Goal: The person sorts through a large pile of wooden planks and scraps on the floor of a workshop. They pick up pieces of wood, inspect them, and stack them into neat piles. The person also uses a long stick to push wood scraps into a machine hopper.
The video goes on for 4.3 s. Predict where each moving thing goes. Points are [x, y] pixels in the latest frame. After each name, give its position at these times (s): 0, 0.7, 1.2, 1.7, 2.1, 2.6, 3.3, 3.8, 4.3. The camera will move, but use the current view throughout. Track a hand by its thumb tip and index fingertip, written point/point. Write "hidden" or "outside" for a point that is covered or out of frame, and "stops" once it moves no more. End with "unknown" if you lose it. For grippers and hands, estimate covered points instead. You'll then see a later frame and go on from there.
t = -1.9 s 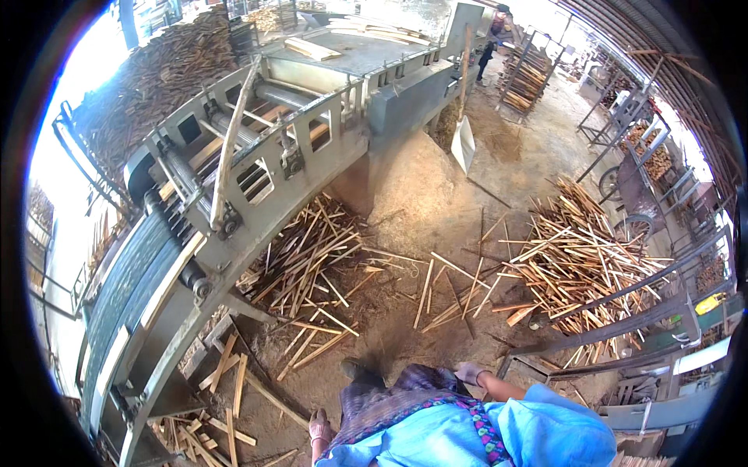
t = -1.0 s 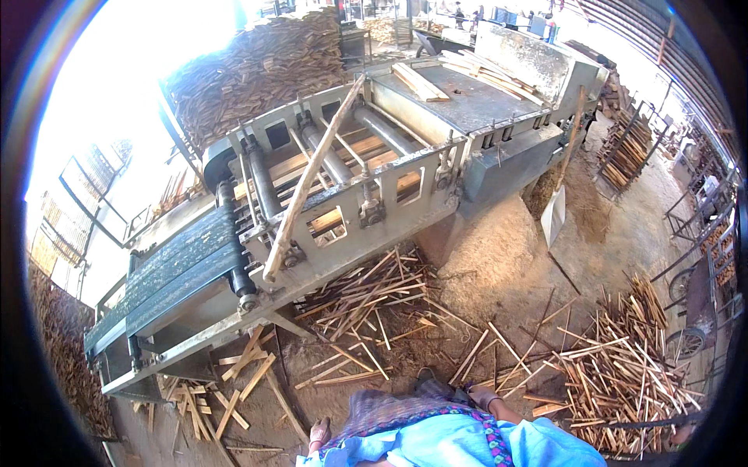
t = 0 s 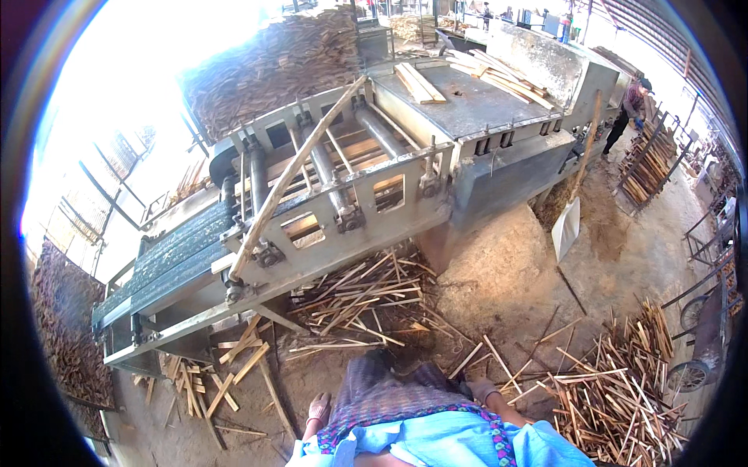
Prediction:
long wooden pole: [294, 166] [294, 166] [294, 166] [311, 163] [328, 169] [335, 193] [316, 406] [421, 386] [373, 303]
left hand: [328, 400]/[329, 396] [274, 347]/[273, 338] [260, 261]/[236, 235] [278, 255]/[268, 237] [309, 275]/[293, 255] [353, 325]/[334, 313] outside outside [397, 343]/[391, 345]
right hand: [460, 388]/[463, 385] [461, 408]/[466, 409] [446, 374]/[448, 373] [476, 366]/[474, 362] [422, 295]/[425, 298] [326, 203]/[318, 218] [316, 439]/[323, 438] [405, 397]/[409, 399] [364, 302]/[369, 303]

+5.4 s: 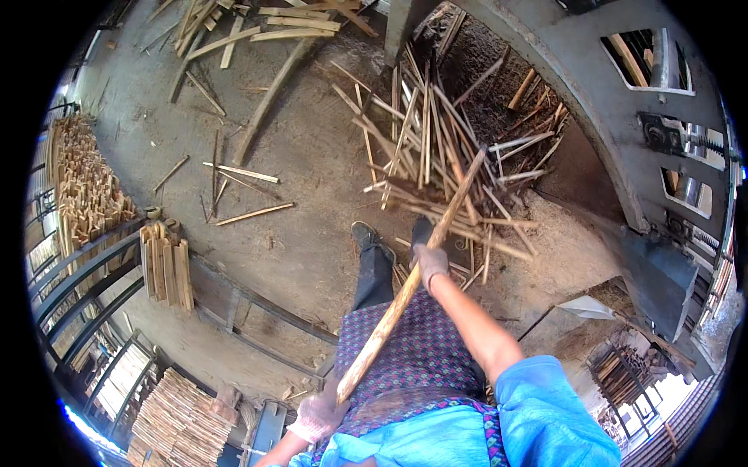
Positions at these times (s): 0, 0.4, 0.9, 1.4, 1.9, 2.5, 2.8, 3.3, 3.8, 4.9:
long wooden pole: [415, 280] [432, 256] [400, 293] [551, 312] hidden hidden hidden hidden hidden hidden
left hand: [347, 404]/[334, 380] [335, 375]/[327, 362] [204, 328]/[201, 320] [298, 279]/[288, 261] [665, 98]/[652, 70] unknown
right hand: [415, 247]/[416, 255] [420, 242]/[422, 248] [428, 263]/[425, 268] [591, 332]/[583, 325] [653, 298]/[661, 217] [461, 327]/[449, 324] [423, 314]/[424, 315] [371, 327]/[370, 326] [362, 326]/[364, 323] [342, 308]/[336, 303]

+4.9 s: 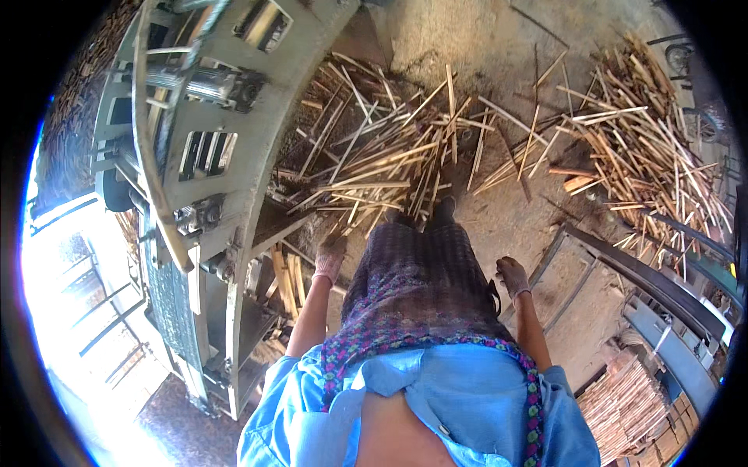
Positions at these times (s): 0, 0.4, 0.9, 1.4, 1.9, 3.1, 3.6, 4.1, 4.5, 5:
bundle of thin wood scraps: [392, 158] [392, 158] [392, 158] [390, 162] [383, 164] [404, 175] [451, 175] [527, 108] [564, 89] [601, 86]
left hand: [343, 243]/[343, 239] [345, 254]/[341, 249] [334, 166]/[324, 164] [332, 124]/[319, 125] [327, 124]/[324, 123] [381, 143]/[368, 144] [396, 167]/[384, 164] [468, 100]/[451, 97] [525, 59]/[498, 63] [549, 28]/[539, 25]
right hand: [496, 260]/[496, 260] [482, 263]/[481, 266] [417, 226]/[409, 225] [430, 194]/[419, 191] [418, 192]/[408, 189] [429, 198]/[418, 195] [453, 224]/[439, 219] [514, 180]/[496, 168] [555, 156]/[537, 139] [621, 169]/[609, 145]

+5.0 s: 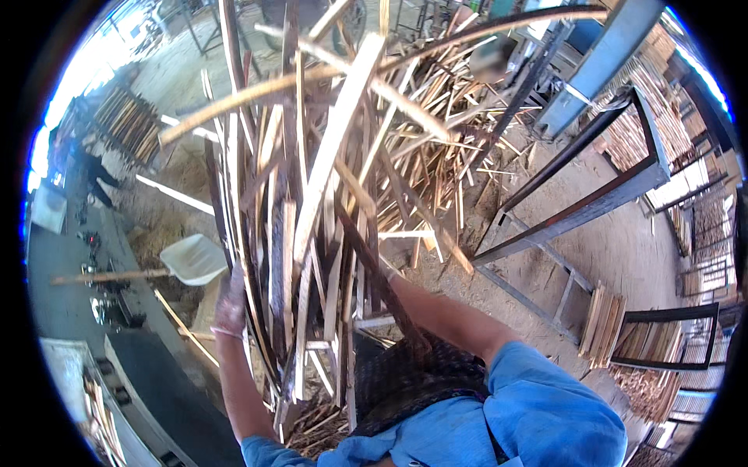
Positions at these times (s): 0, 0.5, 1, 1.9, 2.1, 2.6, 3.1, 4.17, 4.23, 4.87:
bundle of thin wood scraps: [298, 210] [429, 65] [456, 101] [411, 156] stops
left hand: [236, 270]/[238, 263] [390, 59]/[384, 61] [470, 104]/[442, 80] [291, 269]/[287, 277] [268, 325]/[270, 336] [394, 371]/[392, 372] [413, 369]/[411, 366] [530, 341]/[532, 339] [522, 347]/[524, 344] [484, 379]/[485, 379]
right hand: [381, 211]/[358, 214] [489, 91]/[473, 91] [464, 124]/[492, 137] [465, 181]/[481, 182] [443, 188]/[459, 188] [455, 182]/[459, 183] [486, 223]/[488, 226] [413, 290]/[410, 284] [423, 293]/[418, 286] [426, 258]/[422, 257]

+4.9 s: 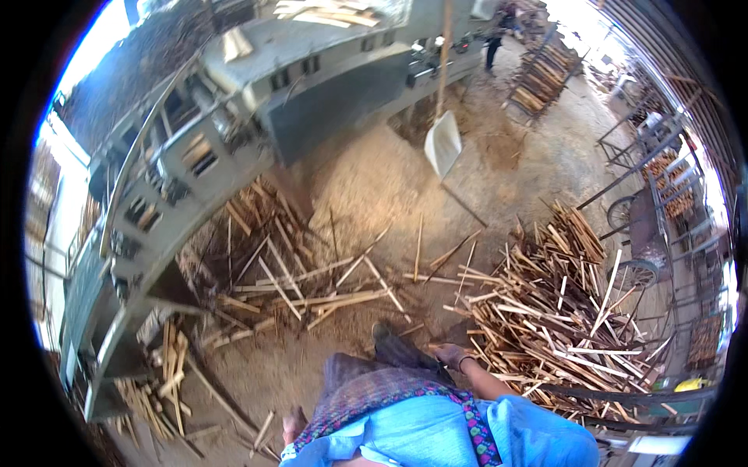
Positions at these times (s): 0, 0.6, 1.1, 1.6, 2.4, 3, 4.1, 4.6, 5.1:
left hand: [307, 406]/[306, 407] [289, 377]/[287, 374] [312, 423]/[308, 424] [281, 384]/[284, 383] [358, 407]/[357, 406] [341, 416]/[345, 414] [358, 436]/[359, 435] [289, 436]/[295, 435] [248, 436]/[261, 434]
right hand: [440, 356]/[440, 353] [453, 352]/[448, 343] [405, 304]/[409, 303] [427, 317]/[432, 313] [389, 259]/[395, 258] [370, 263]/[377, 258] [222, 348]/[231, 340] [175, 348]/[184, 342] [185, 342]/[192, 332]

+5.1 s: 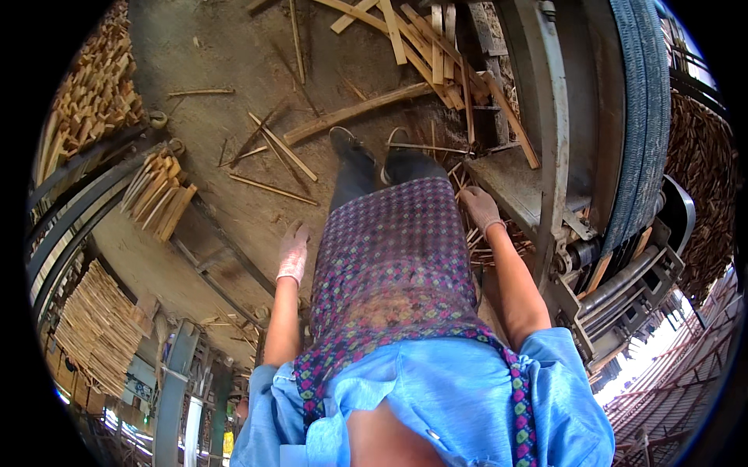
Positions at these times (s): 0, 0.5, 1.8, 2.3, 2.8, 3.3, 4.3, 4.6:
short tan wooden plank: hidden [465, 79] [283, 117] [286, 109] [309, 100] stops
pale flat wooden plank: [514, 123] [514, 123] [514, 123] [514, 123] [494, 128] [453, 117] [362, 90] [361, 96]
left hand: [303, 226]/[300, 222] [356, 247]/[340, 236] [280, 114]/[278, 127] [287, 112]/[277, 123] [303, 111]/[290, 107] [416, 138]/[412, 133] [388, 118]/[379, 118] [385, 123]/[380, 124]
right hand: [462, 188]/[467, 187] [454, 106]/[466, 99] [436, 112]/[446, 113] [486, 128]/[499, 129] [489, 124]/[489, 126] [453, 116]/[436, 119] [425, 45]/[440, 29] [449, 47]/[469, 43]

